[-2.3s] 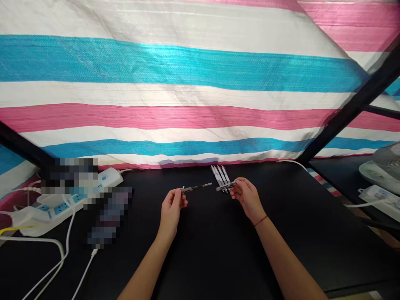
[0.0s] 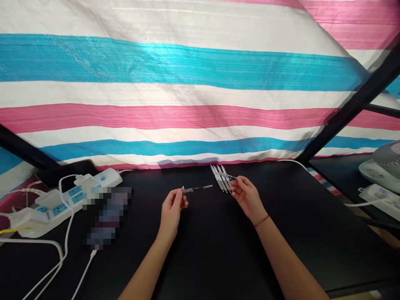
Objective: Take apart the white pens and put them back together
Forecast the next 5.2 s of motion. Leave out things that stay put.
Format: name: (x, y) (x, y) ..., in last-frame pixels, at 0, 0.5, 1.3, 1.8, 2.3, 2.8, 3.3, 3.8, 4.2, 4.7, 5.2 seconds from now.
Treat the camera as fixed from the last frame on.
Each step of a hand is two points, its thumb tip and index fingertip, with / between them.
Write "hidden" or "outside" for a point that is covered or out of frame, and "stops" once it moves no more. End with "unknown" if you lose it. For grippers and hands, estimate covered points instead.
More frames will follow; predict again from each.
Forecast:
dark translucent pen: (201, 188) (206, 187) (205, 189) (204, 190) (204, 191) (204, 192) (203, 192) (203, 193) (203, 194) (204, 195) (214, 196)
left hand: (183, 191)/(185, 192) (182, 191)/(185, 191) (183, 191)/(186, 193) (186, 192)/(189, 192) (188, 193)/(190, 192) (188, 193)/(190, 192) (187, 193)/(189, 191) (186, 192)/(188, 192) (186, 192)/(188, 192) (186, 194)/(189, 194) (205, 208)/(204, 207)
right hand: (237, 179)/(238, 180) (234, 182)/(235, 184) (234, 181)/(235, 183) (229, 182)/(230, 184) (226, 184)/(225, 189) (223, 187)/(223, 195) (221, 191)/(220, 188) (220, 193)/(218, 197) (219, 193)/(217, 202) (220, 197)/(216, 195) (228, 185)/(229, 175)

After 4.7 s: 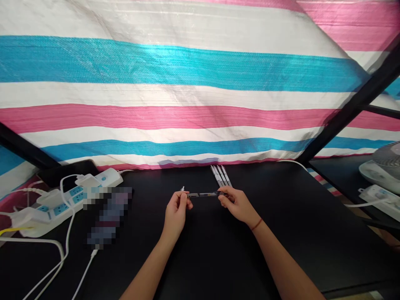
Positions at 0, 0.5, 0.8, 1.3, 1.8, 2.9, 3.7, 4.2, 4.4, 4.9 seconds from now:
dark translucent pen: (204, 195) (214, 196) (217, 202) (218, 209) (218, 211) (217, 210) (217, 210) (205, 194) (200, 193) (233, 180)
left hand: (187, 194)/(190, 194) (206, 208)/(205, 207) (214, 214)/(215, 204) (219, 217)/(221, 211) (219, 219)/(222, 214) (220, 219)/(221, 214) (221, 220)/(222, 214) (211, 207)/(210, 204) (206, 204)/(205, 201) (208, 208)/(209, 202)
right hand: (220, 197)/(216, 195) (228, 185)/(229, 176) (225, 188)/(224, 182) (220, 193)/(222, 186) (219, 194)/(220, 186) (218, 195)/(218, 185) (218, 194)/(219, 187) (213, 201)/(213, 199) (208, 210)/(210, 215) (236, 187)/(240, 194)

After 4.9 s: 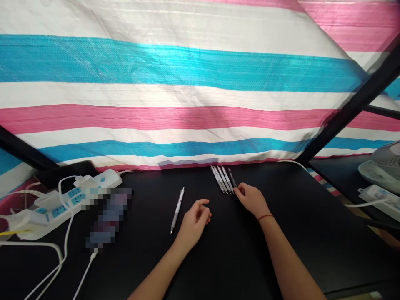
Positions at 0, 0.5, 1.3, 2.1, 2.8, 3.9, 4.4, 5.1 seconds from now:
white pen with gray grip: (177, 210) (180, 201) (207, 203) (209, 197) (208, 194) (209, 195) (208, 195) (213, 179)
left hand: (208, 209)/(209, 203) (186, 203)/(180, 197) (202, 207)/(202, 210) (196, 202)/(199, 197) (193, 200)/(196, 195) (193, 200)/(196, 195) (192, 200)/(195, 195) (182, 193)/(186, 190)
right hand: (237, 188)/(240, 195) (234, 188)/(233, 188) (222, 190)/(227, 203) (228, 184)/(227, 191) (227, 186)/(229, 194) (229, 185)/(230, 191) (228, 185)/(232, 196) (235, 181)/(236, 182)

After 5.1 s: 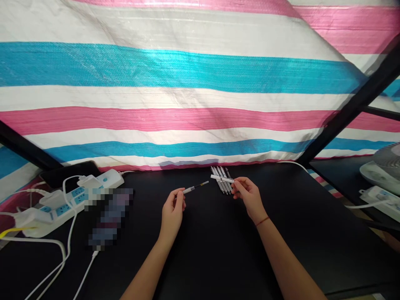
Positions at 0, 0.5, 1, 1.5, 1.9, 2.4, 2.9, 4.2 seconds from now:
white pen with gray grip: (212, 179) (211, 185) (211, 186) (208, 192) (212, 187) (213, 188) (213, 190) (209, 192)
left hand: (182, 192)/(186, 190) (184, 193)/(185, 190) (185, 193)/(187, 191) (191, 196)/(193, 194) (187, 194)/(189, 192) (187, 194)/(189, 192) (187, 195)/(190, 192) (192, 197)/(195, 196)
right hand: (234, 182)/(235, 182) (235, 181)/(233, 182) (234, 181)/(233, 182) (229, 184)/(227, 185) (236, 180)/(234, 183) (237, 180)/(235, 183) (238, 181)/(237, 184) (230, 184)/(228, 184)

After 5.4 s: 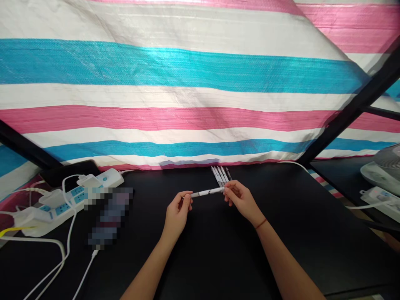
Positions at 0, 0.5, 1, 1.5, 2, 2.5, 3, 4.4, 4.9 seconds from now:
white pen with gray grip: (207, 193) (207, 196) (213, 203) (214, 208) (215, 209) (215, 210) (215, 210) (216, 206) (215, 206)
left hand: (190, 196)/(193, 194) (191, 196)/(194, 197) (211, 210)/(215, 204) (216, 215)/(219, 212) (217, 214)/(218, 212) (219, 215)/(219, 214) (219, 214)/(219, 214) stops
right hand: (226, 189)/(225, 189) (223, 194)/(219, 193) (225, 189)/(225, 182) (218, 197)/(218, 185) (218, 196)/(218, 184) (218, 196)/(218, 184) (218, 196)/(219, 184) (219, 194)/(223, 182) (219, 194)/(223, 181)

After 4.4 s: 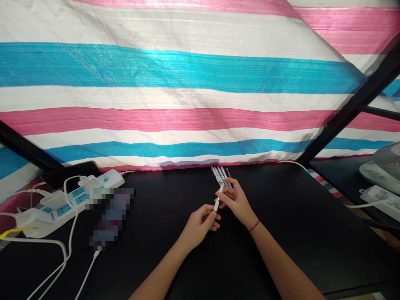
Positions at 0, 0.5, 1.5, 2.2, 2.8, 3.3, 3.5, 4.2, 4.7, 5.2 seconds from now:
white pen with gray grip: (216, 206) (216, 206) (241, 180) (235, 181) (235, 181) (235, 181) (235, 181) (235, 181) (231, 175) (228, 173)
left hand: (218, 212)/(220, 212) (217, 212)/(219, 211) (206, 202)/(206, 199) (208, 205)/(207, 215) (204, 196)/(202, 202) stops
right hand: (219, 194)/(224, 182) (219, 193)/(224, 181) (242, 183)/(242, 188) (216, 195)/(219, 204) (208, 196)/(210, 203) (208, 198)/(209, 204) (208, 198)/(209, 204) (208, 199)/(211, 207) (222, 182)/(234, 171) (220, 181)/(230, 172)

